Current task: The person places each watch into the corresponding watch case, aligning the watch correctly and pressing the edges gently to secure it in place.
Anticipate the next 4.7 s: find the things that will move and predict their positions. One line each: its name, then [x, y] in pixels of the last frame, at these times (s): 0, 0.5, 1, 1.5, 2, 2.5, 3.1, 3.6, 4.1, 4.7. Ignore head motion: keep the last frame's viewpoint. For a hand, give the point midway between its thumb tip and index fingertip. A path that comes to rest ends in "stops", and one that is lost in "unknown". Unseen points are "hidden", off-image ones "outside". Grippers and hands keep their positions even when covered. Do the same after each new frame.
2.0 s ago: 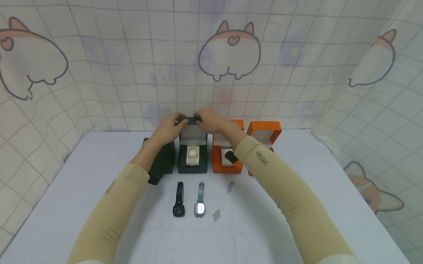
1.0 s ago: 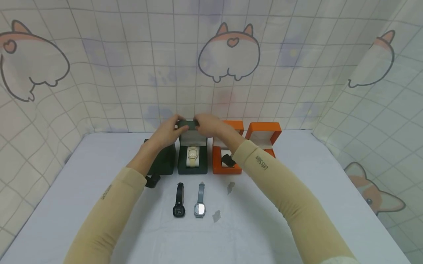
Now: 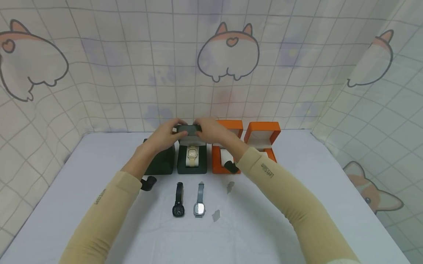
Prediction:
left hand: [188, 128] [189, 132] [189, 134] [189, 136] [188, 138] [188, 140] [189, 141] [189, 143] [189, 145] [189, 151]
right hand: [194, 130] [195, 133] [195, 135] [195, 136] [195, 138] [195, 141] [195, 143] [195, 144] [195, 146] [195, 152]

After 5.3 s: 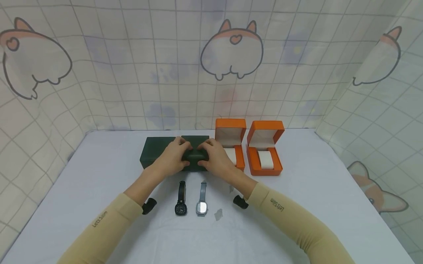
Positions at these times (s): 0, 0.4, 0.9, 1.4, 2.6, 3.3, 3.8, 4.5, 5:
left hand: [192, 155] [192, 156] [194, 156] [191, 162] [185, 179] [183, 185] [183, 196] stops
right hand: [198, 155] [200, 156] [211, 156] [225, 153] [227, 155] [227, 151] stops

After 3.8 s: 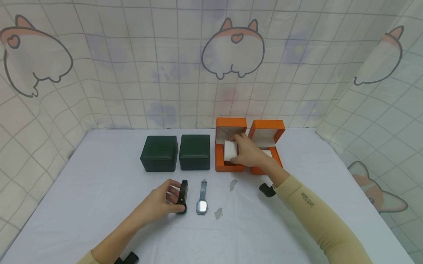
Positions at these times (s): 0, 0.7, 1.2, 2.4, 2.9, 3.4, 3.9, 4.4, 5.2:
black round-faced watch: [182, 203] [183, 203] [184, 199] [193, 184] [198, 181] [203, 180] [207, 180] stops
white watch cushion: [230, 151] [230, 150] [229, 152] [220, 168] [217, 172] stops
left hand: [184, 194] [182, 195] [183, 192] [192, 177] [197, 174] [201, 173] [206, 173] stops
right hand: [229, 149] [230, 148] [229, 150] [221, 164] [218, 169] [217, 171] [217, 172] [217, 172] [217, 169]

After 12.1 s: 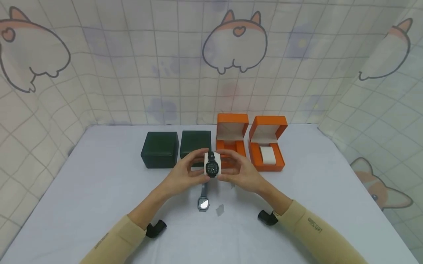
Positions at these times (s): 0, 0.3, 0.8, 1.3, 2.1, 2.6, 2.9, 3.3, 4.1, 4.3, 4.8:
black round-faced watch: [212, 166] [214, 166] [216, 164] [217, 163] [215, 162] [215, 160] [216, 160] [217, 160] [219, 161] [220, 161] [229, 159]
white watch cushion: [213, 164] [214, 164] [216, 162] [217, 161] [215, 160] [215, 160] [216, 160] [217, 159] [219, 161] [220, 161] [228, 159]
left hand: [208, 163] [211, 162] [213, 160] [217, 162] [216, 162] [216, 160] [216, 159] [217, 159] [219, 159] stops
right hand: [216, 163] [217, 162] [219, 160] [220, 159] [218, 161] [218, 159] [218, 159] [219, 159] [221, 160] [222, 160] [229, 157]

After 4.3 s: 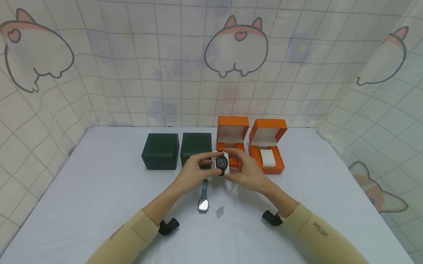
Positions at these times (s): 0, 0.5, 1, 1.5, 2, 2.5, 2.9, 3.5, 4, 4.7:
black round-faced watch: [221, 163] [230, 160] [233, 152] stops
white watch cushion: [221, 163] [229, 160] [233, 153] stops
left hand: [221, 162] [221, 162] [221, 165] [221, 167] [222, 168] [225, 170] [226, 166] [220, 139] [219, 123] [225, 117]
right hand: [223, 162] [229, 159] [234, 152] [233, 150] [232, 150] [232, 150] [233, 149] [238, 131] [235, 118] [235, 117]

